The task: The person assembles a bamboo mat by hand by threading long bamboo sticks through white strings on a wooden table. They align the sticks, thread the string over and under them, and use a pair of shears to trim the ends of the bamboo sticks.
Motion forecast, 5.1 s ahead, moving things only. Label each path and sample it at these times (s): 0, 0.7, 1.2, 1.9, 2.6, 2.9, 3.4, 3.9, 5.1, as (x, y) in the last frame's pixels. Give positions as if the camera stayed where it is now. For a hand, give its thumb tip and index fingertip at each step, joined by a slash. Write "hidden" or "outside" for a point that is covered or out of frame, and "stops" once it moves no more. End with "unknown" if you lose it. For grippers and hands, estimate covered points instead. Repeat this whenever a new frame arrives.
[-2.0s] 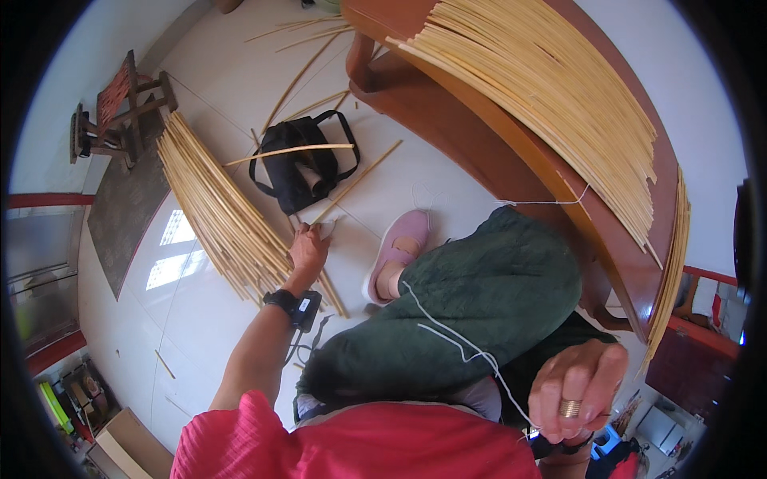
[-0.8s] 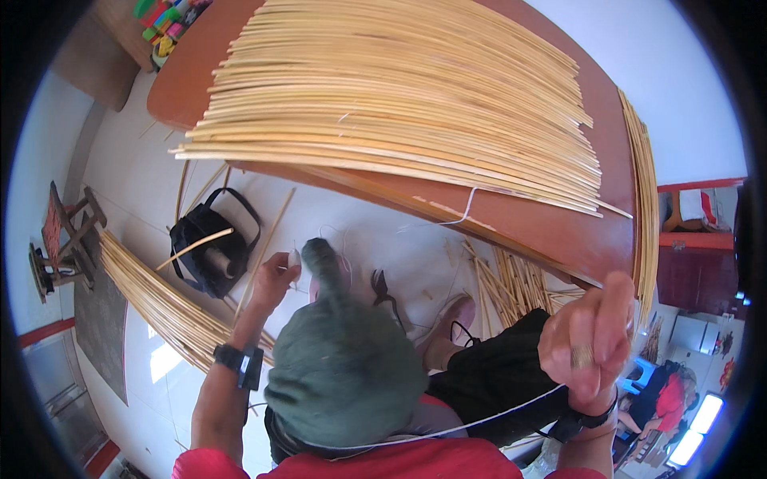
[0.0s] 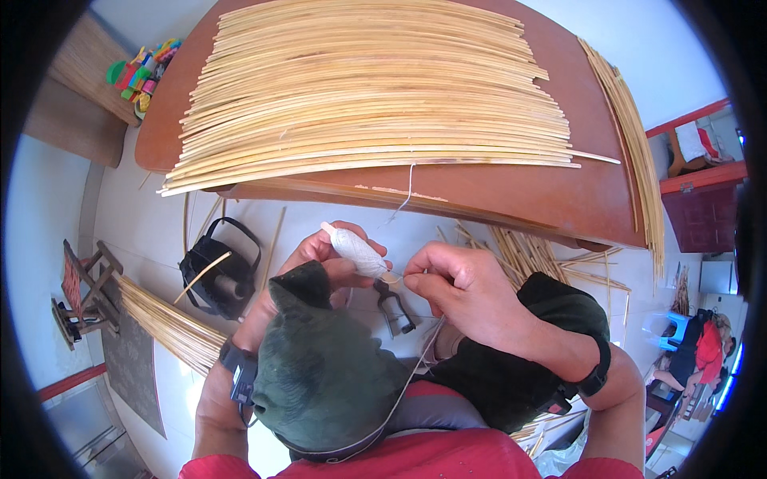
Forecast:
white string spool: (356, 250) (353, 247) (212, 258) hidden hidden hidden hidden hidden hidden
piece of white string: (393, 407) (387, 418) (333, 415) stops
piece of white string: hidden hidden hidden (460, 405) (460, 405) (460, 405) (460, 405) (460, 405) (489, 410)
left hand: (363, 267)/(365, 239) (347, 266)/(349, 242) (198, 253)/(211, 251) (203, 311)/(210, 309) (196, 300)/(201, 297) (170, 308)/(171, 287) (490, 447)/(504, 442) (483, 437)/(480, 437) (486, 438)/(497, 429)
right hand: (413, 283)/(415, 286) (393, 255)/(401, 248) (429, 246)/(429, 241) (449, 253)/(450, 248) (480, 293)/(479, 279) (539, 230)/(532, 226) (507, 216)/(503, 216) (504, 213)/(504, 214) (490, 210)/(489, 212)

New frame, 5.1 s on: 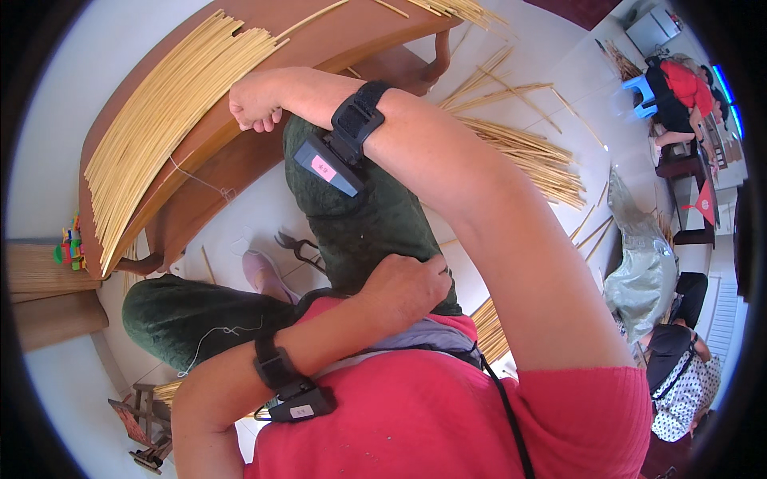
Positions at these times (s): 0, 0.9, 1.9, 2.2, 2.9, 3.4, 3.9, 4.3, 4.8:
bamboo stick mat: (162, 120) (162, 120) (162, 120) (162, 120) (167, 119) (187, 121) (199, 121) (215, 130) (212, 126)
piece of white string: (447, 273) (93, 272) (204, 335) (211, 343) hidden hidden hidden hidden hidden
left hand: (434, 298)/(436, 280) (44, 285)/(53, 285) (181, 344)/(186, 345) (194, 360)/(184, 356) (133, 208)/(123, 189) (176, 109)/(157, 108) (209, 107)/(193, 87) unknown
right hand: (244, 127)/(250, 128) (300, 108)/(308, 112) (291, 130)/(297, 132) (288, 134)/(293, 135) (235, 80)/(225, 57) (212, 93)/(216, 57) (229, 96)/(250, 69) (222, 48)/(235, 21) unknown

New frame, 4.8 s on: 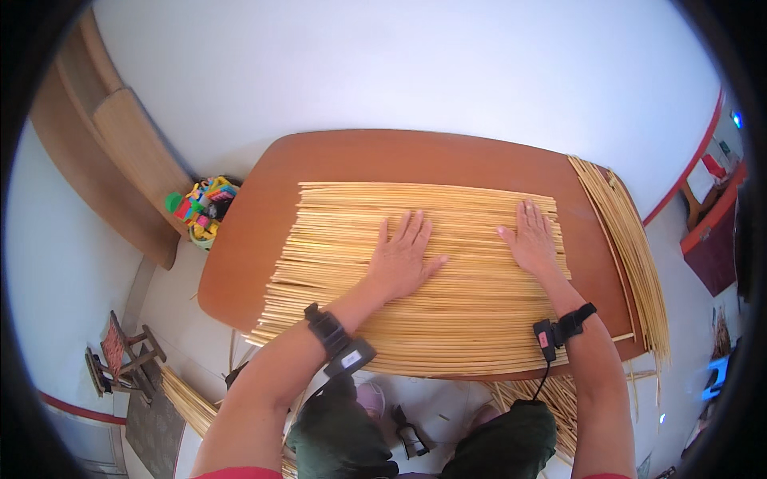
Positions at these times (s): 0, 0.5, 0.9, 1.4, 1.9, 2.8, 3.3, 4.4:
bamboo stick mat: (422, 275) (430, 274) (428, 275) (424, 278) (435, 278) (431, 271) (432, 263) (445, 254)
left hand: (443, 258)/(428, 221) (379, 205)/(355, 180) unknown

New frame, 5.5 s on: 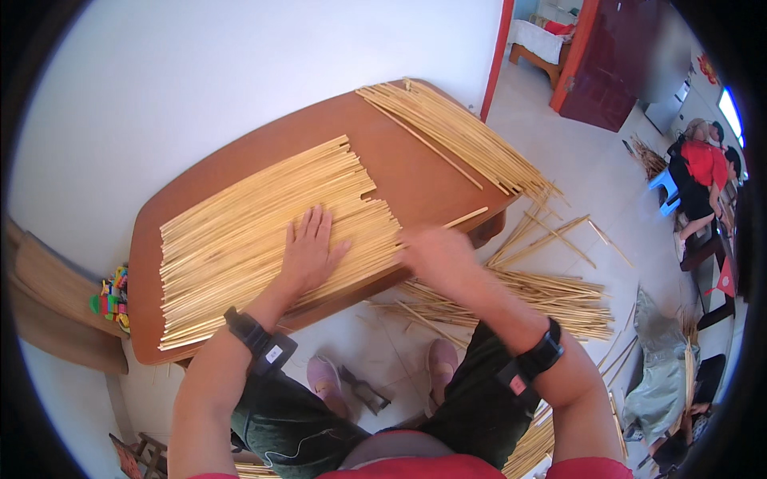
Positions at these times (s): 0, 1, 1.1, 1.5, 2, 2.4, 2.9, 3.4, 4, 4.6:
dark metal shears: (364, 392) (364, 392) (364, 389) (359, 391) (391, 366) (395, 337) (460, 321) (451, 329) (445, 328) (430, 332)
left hand: (347, 244)/(325, 213) (360, 409)/(361, 404) (361, 400)/(363, 398) (374, 404)/(375, 404) (397, 381)/(404, 365) (405, 386)/(422, 381) (437, 348)/(445, 325) (446, 322)/(450, 324) (376, 252)/(396, 265) (382, 275)/(392, 279)
right hand: (402, 257)/(407, 245) (454, 249)/(459, 243) (456, 255)/(461, 251) (457, 266)/(460, 255) (425, 289)/(427, 282) (413, 323)/(390, 345) (447, 323)/(439, 323) (437, 342)/(424, 334) (437, 353)/(429, 338) (422, 352)/(420, 345)

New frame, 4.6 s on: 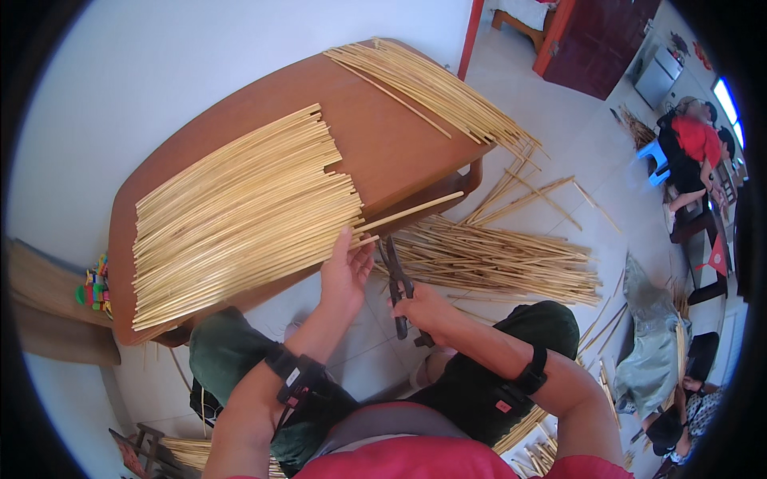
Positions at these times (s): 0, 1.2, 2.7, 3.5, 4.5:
dark metal shears: (400, 290) (403, 284) (379, 142) (385, 146) (385, 146)
left hand: (346, 230)/(358, 235) (354, 242)/(351, 244) (316, 209)/(292, 179) (307, 147)/(287, 129) (211, 171)/(192, 163)
right hand: (393, 312)/(392, 305) (387, 296)/(391, 289) (386, 150)/(389, 136) (289, 217)/(301, 169) (299, 207)/(310, 161)

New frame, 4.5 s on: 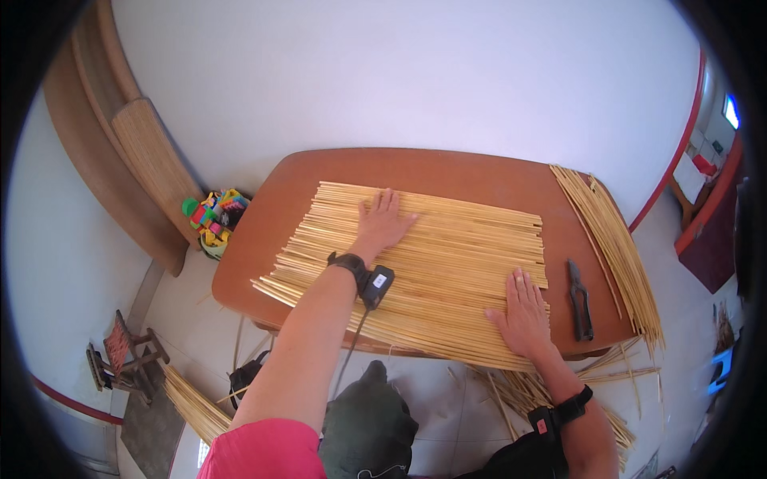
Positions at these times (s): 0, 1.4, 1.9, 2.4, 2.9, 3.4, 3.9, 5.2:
bamboo stick mat: (419, 269) (412, 280) (413, 270) (420, 271) (425, 267) (464, 281) stops
right hand: (489, 311)/(516, 275) (430, 324)/(451, 277) (413, 268)/(433, 236) (408, 270)/(434, 238) (419, 322)/(450, 281) (456, 405)/(469, 367) (482, 447)/(495, 435) (473, 455)/(487, 445)

